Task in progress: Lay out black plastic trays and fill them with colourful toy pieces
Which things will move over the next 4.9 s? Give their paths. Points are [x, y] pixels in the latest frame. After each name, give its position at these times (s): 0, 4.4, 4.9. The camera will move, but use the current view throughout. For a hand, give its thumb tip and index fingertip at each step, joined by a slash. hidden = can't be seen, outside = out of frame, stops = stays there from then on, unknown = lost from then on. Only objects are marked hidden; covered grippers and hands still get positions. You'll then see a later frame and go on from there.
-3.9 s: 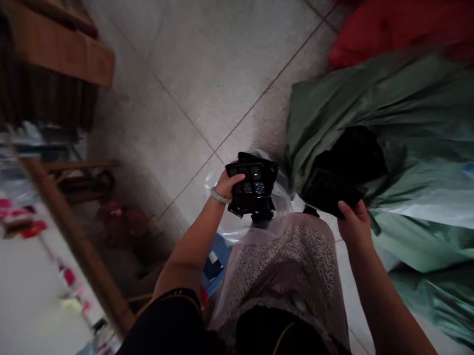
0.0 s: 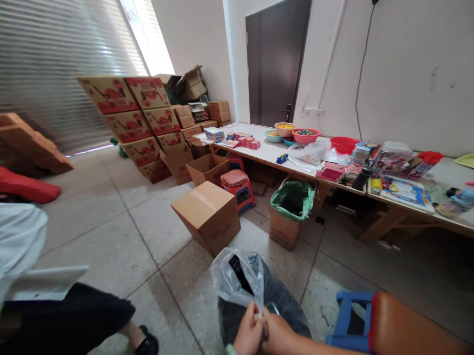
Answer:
clear plastic bag of black trays: [256, 294] [221, 89] [228, 99]
left hand: [269, 318]/[261, 316] [227, 108]/[233, 104] unknown
right hand: [260, 348]/[253, 323] [228, 82]/[229, 82] [236, 95]/[235, 95]

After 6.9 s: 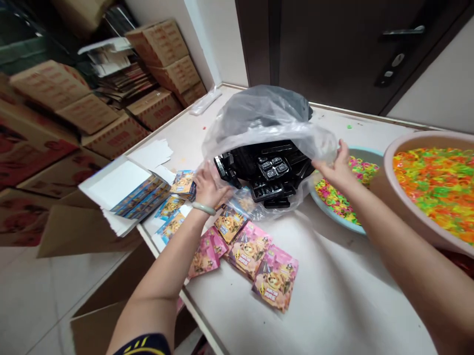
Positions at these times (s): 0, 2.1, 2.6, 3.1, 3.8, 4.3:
right hand: [312, 161]/[337, 138] outside unknown

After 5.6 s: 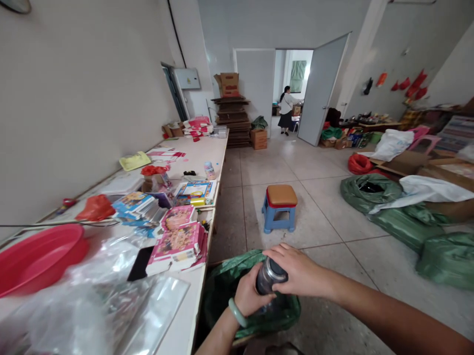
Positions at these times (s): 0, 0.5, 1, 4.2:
dark thermos flask: [266, 279] [271, 281] [266, 272] [261, 250]
left hand: [275, 298]/[265, 265] [277, 299]/[272, 264] [275, 296]/[269, 260] [259, 272]/[256, 227]
right hand: [275, 290]/[263, 256] [287, 294]/[265, 259] [285, 270]/[266, 259] [298, 267]/[288, 271]

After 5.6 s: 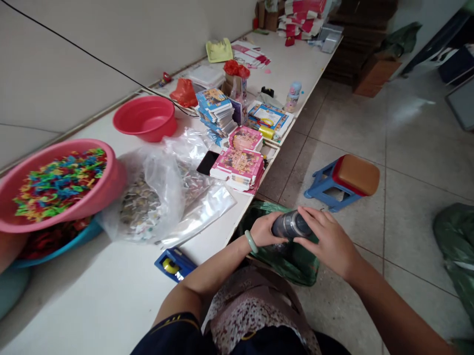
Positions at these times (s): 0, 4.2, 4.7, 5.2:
dark thermos flask: [284, 227] [238, 240] hidden hidden

